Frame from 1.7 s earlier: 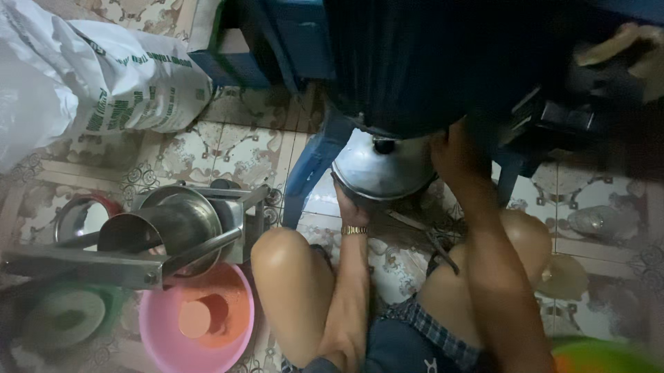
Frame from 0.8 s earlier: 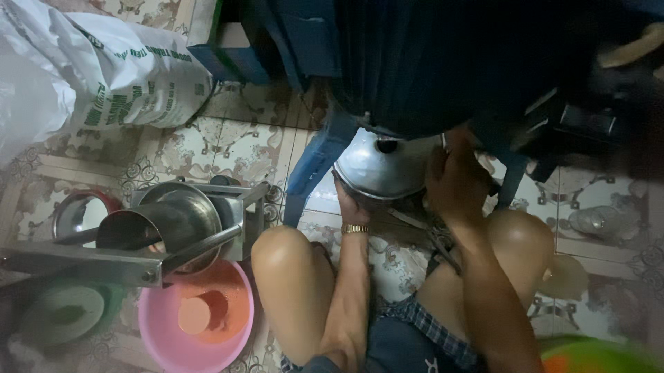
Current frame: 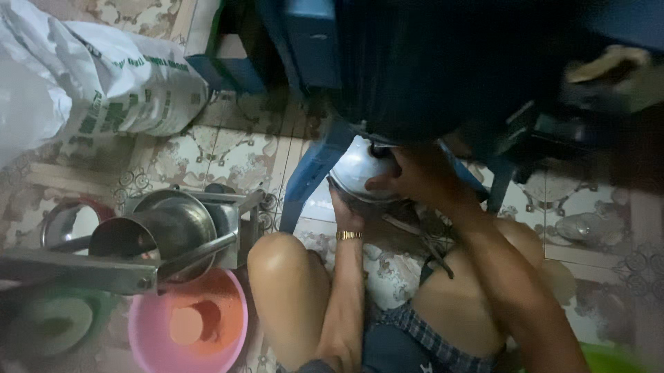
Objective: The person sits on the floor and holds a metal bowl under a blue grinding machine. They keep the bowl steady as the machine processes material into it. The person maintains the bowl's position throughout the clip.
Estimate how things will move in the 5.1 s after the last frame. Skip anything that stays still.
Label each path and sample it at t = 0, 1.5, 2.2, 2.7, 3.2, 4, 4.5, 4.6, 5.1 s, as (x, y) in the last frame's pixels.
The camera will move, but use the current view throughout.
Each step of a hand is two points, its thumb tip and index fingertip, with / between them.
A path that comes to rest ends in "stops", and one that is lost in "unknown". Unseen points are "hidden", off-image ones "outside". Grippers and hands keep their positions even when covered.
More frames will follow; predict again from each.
metal bowl with lid: (371, 176) (379, 162) (374, 171) stops
left hand: (327, 167)/(354, 155) (325, 166)/(351, 155) (329, 169)/(356, 159) (322, 181)/(353, 163) (323, 187)/(356, 168) (327, 184)/(349, 170) (327, 176)/(349, 164) stops
right hand: (367, 178)/(378, 152) (505, 162)/(559, 137) (365, 170)/(384, 144) (363, 168)/(382, 158) (367, 158)/(377, 150) (356, 163)/(379, 143) (366, 160)/(380, 146) (370, 163)/(379, 152) (364, 153)/(376, 142)

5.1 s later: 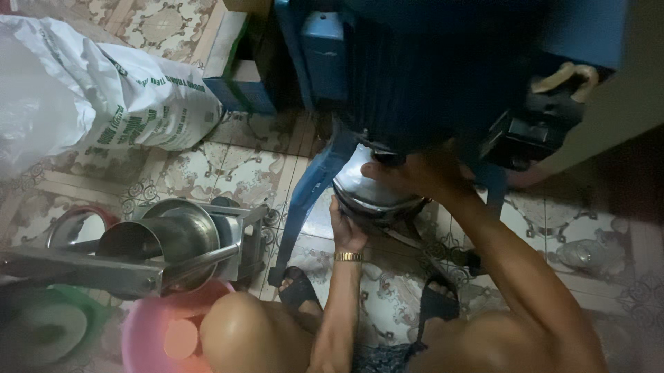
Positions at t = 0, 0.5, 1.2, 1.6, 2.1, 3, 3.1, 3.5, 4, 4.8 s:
right hand: (367, 166)/(379, 157) (365, 168)/(379, 148) (360, 167)/(377, 143) (362, 176)/(366, 142) (379, 176)/(376, 141) (376, 171)/(375, 167) (375, 170)/(374, 170) (366, 172)/(371, 153) (367, 175)/(370, 167) (367, 172)/(374, 151)

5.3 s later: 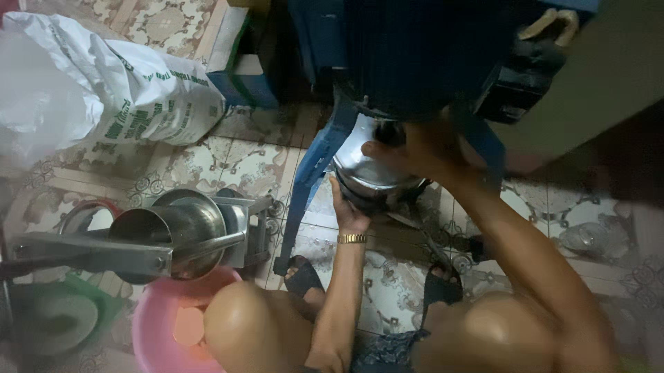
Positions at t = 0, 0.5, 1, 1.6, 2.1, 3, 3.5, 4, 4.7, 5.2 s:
right hand: (364, 150)/(378, 127) (370, 156)/(383, 131) (363, 143)/(383, 123) (362, 127)/(374, 104) (379, 131)/(373, 133) (370, 155)/(381, 131) (362, 150)/(381, 134) (366, 141)/(376, 131) (382, 150)/(385, 130) (404, 112)/(384, 118)

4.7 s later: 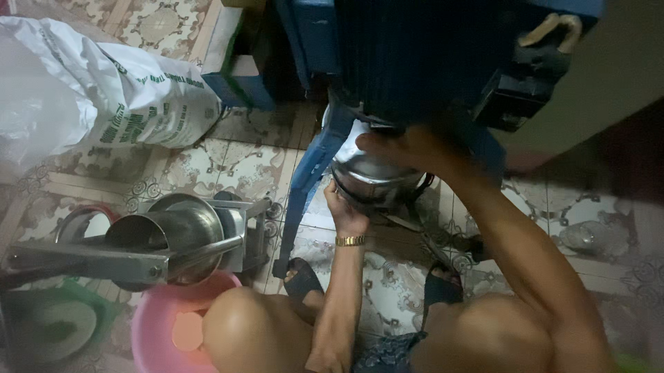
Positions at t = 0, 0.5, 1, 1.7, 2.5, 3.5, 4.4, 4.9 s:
right hand: (379, 155)/(382, 134) (400, 116)/(381, 121) (372, 157)/(372, 145) (365, 155)/(368, 150) (367, 155)/(368, 150) (372, 141)/(369, 140) (364, 153)/(360, 137) (374, 161)/(368, 143)

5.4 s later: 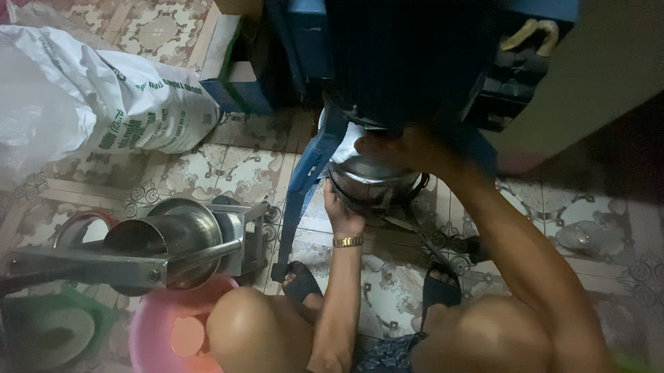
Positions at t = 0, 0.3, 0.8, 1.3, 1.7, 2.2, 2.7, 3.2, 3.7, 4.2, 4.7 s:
right hand: (368, 157)/(368, 129) (372, 162)/(366, 148) (366, 151)/(365, 145) (368, 149)/(372, 137) (376, 140)/(370, 137) (391, 126)/(371, 130) (377, 152)/(368, 143) (371, 159)/(368, 143) (358, 153)/(359, 131) (364, 154)/(368, 129) (371, 153)/(372, 145)

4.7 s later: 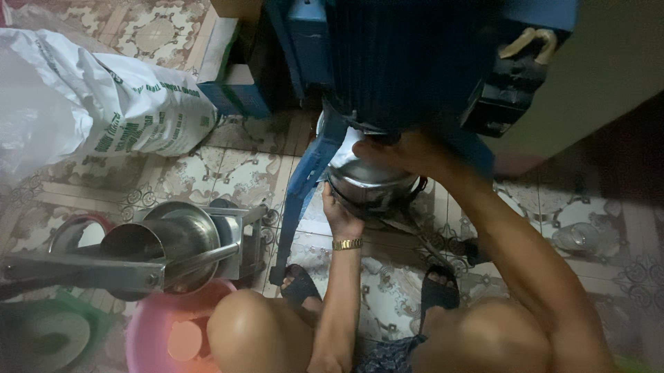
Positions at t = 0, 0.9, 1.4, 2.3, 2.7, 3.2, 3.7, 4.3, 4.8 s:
right hand: (368, 156)/(369, 148) (400, 126)/(372, 135) (369, 152)/(359, 135) (360, 153)/(357, 124) (365, 148)/(368, 129) (355, 154)/(358, 132) (371, 154)/(365, 135) (372, 153)/(360, 150) (363, 162)/(357, 150)

